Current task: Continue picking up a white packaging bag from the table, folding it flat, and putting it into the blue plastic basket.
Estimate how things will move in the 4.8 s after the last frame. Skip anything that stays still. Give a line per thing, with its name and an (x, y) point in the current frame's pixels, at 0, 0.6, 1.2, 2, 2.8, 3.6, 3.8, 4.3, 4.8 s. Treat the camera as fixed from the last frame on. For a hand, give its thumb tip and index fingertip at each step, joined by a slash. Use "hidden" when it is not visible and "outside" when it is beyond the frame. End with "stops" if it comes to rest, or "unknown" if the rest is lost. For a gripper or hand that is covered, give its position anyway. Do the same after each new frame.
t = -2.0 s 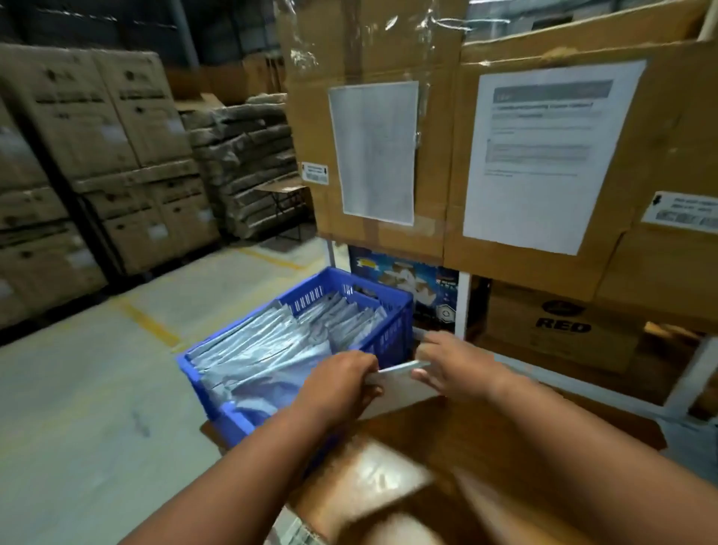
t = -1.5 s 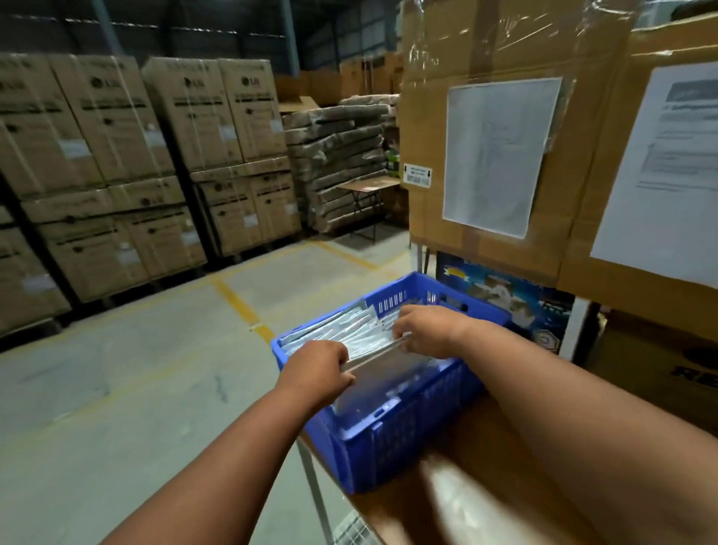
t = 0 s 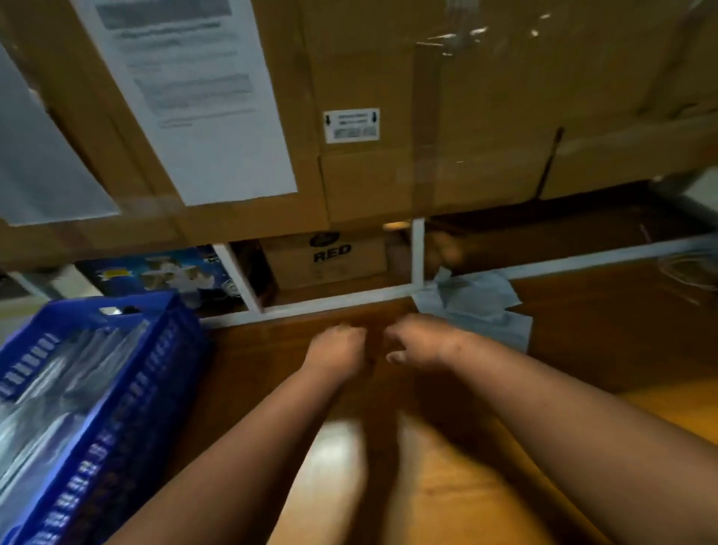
white packaging bag: (473, 294) (489, 292) (381, 370) (323, 451) (325, 451) (328, 454) (330, 454) (328, 451) (310, 465)
left hand: (373, 363)/(369, 347) (465, 343)/(460, 319) (413, 403)/(406, 378) (344, 435)/(334, 403) (348, 429)/(335, 396) (314, 452)/(294, 418) (314, 462)/(293, 427) (316, 465)/(298, 425) (304, 463)/(291, 453)
right hand: (388, 360)/(389, 349) (478, 324)/(476, 299) (407, 395)/(397, 365) (352, 402)/(350, 381) (352, 422)/(347, 390) (321, 446)/(319, 411) (324, 456)/(322, 420) (321, 458)/(311, 420) (329, 467)/(327, 424)

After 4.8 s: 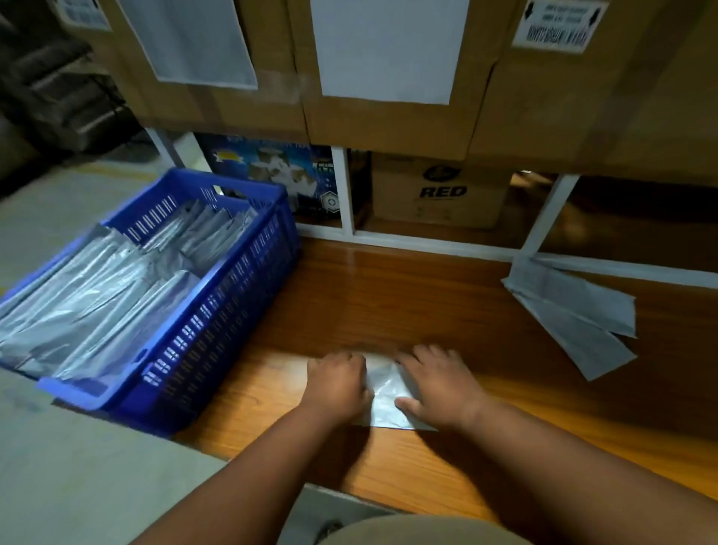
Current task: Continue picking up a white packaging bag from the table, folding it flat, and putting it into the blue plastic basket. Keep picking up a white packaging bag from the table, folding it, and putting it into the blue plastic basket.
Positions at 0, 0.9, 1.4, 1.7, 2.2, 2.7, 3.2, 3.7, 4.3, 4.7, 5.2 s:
white packaging bag: (381, 391) (166, 289) (130, 316) (135, 326) (155, 310) stops
white packaging bag: (572, 331) (572, 331) (572, 331) (572, 331) (572, 331) (565, 324) (514, 330) (421, 396) (395, 405) (390, 408) (395, 404)
left hand: (373, 387)/(361, 373) (119, 287)/(103, 291) (91, 324)/(83, 328) (104, 346)/(98, 343) (274, 280)/(256, 277) (495, 373)/(480, 356) (513, 380)/(506, 360) (419, 402)/(403, 365) (422, 396)/(415, 360) (422, 394)/(416, 358) (419, 401)/(411, 363)
right hand: (397, 399)/(400, 360) (198, 239)/(193, 238) (167, 260)/(166, 262) (170, 283)/(165, 283) (304, 282)/(304, 272) (561, 359)/(569, 341) (552, 369)/(537, 349) (462, 421)/(442, 399) (427, 389)/(432, 353) (427, 396)/(431, 359) (422, 388)/(425, 356)

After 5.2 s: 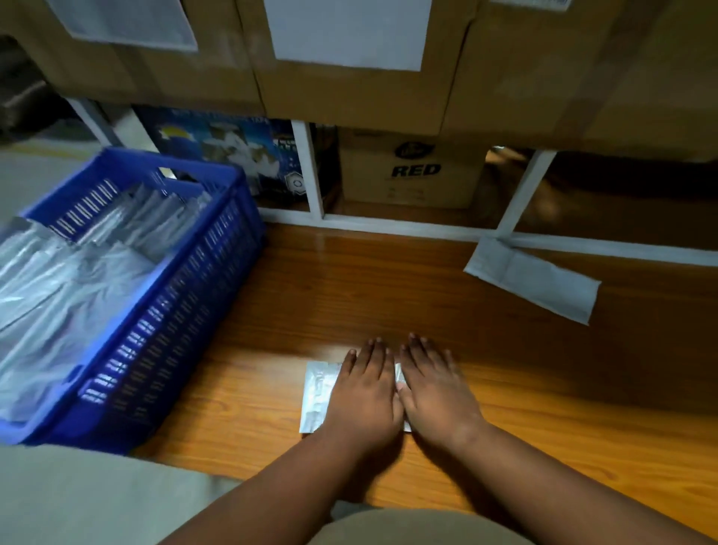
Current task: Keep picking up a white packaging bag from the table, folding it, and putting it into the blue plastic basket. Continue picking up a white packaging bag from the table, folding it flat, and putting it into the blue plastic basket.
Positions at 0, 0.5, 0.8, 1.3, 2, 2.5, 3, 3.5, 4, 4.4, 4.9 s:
white packaging bag: (372, 397) (377, 398) (381, 397) (380, 396) (336, 389) (181, 280) (77, 313) (115, 320) (98, 315) (86, 311) (86, 311)
left hand: (397, 394)/(388, 354) (351, 390)/(339, 354) (349, 392)/(340, 354) (350, 393)/(343, 351) (308, 366)/(310, 360) (147, 271)/(119, 270) outside (27, 398)/(18, 387) (139, 270)/(116, 246) (398, 300)/(389, 276) (532, 305)/(529, 275)
right hand: (400, 381)/(403, 347) (356, 387)/(360, 351) (356, 388)/(361, 349) (357, 392)/(359, 350) (330, 374)/(334, 365) (177, 236)/(182, 239) (65, 253)/(72, 258) (110, 287)/(109, 286) (152, 270)/(126, 233) (402, 314)/(398, 287) (530, 302)/(533, 272)

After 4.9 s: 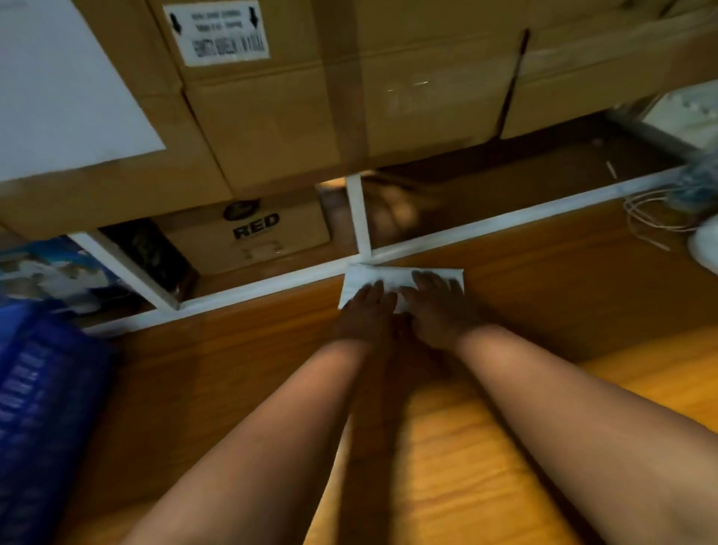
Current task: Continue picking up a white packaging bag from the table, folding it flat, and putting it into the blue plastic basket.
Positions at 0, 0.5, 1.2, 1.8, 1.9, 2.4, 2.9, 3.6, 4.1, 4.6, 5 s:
white packaging bag: (402, 288) (343, 361) (241, 514) (254, 494) (255, 493) (265, 491) (263, 497) (265, 496) (183, 522) outside outside
left hand: (404, 322)/(396, 290) (343, 416)/(333, 371) (225, 520)/(215, 481) (232, 503)/(215, 455) (232, 504)/(215, 455) (240, 485)/(228, 443) (282, 461)/(265, 421) (277, 520)/(260, 447) (174, 530)/(156, 517) outside outside
right hand: (404, 318)/(398, 286) (354, 390)/(340, 358) (237, 497)/(237, 468) (235, 496)/(231, 448) (232, 496)/(230, 448) (245, 483)/(242, 435) (277, 474)/(271, 418) (267, 480)/(263, 427) (209, 490)/(204, 475) outside outside

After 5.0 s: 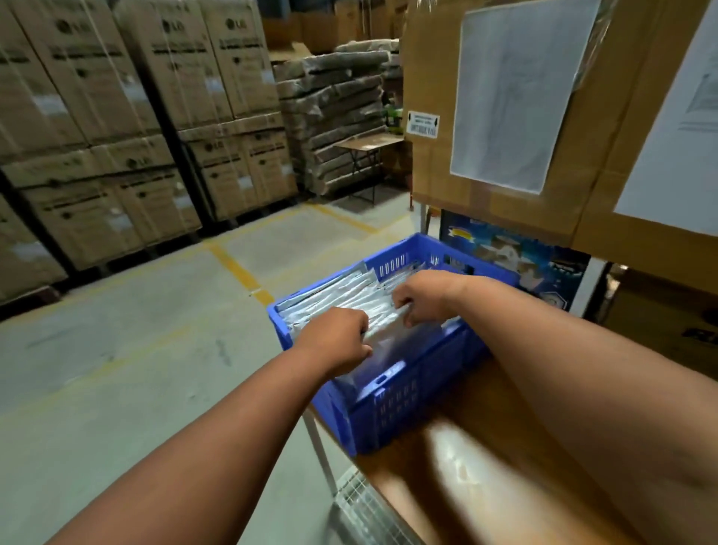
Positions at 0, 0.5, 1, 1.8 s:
white packaging bag: (384, 343) (382, 349) (402, 352) (402, 352)
blue plastic basket: (384, 335) (384, 335) (391, 331) (396, 344)
left hand: (368, 347)/(355, 340) (379, 363)/(361, 356) (344, 374)/(317, 372) (366, 403)/(337, 396)
right hand: (408, 323)/(404, 312) (397, 336)/(400, 323) (427, 335)/(440, 340) (441, 351)/(459, 342)

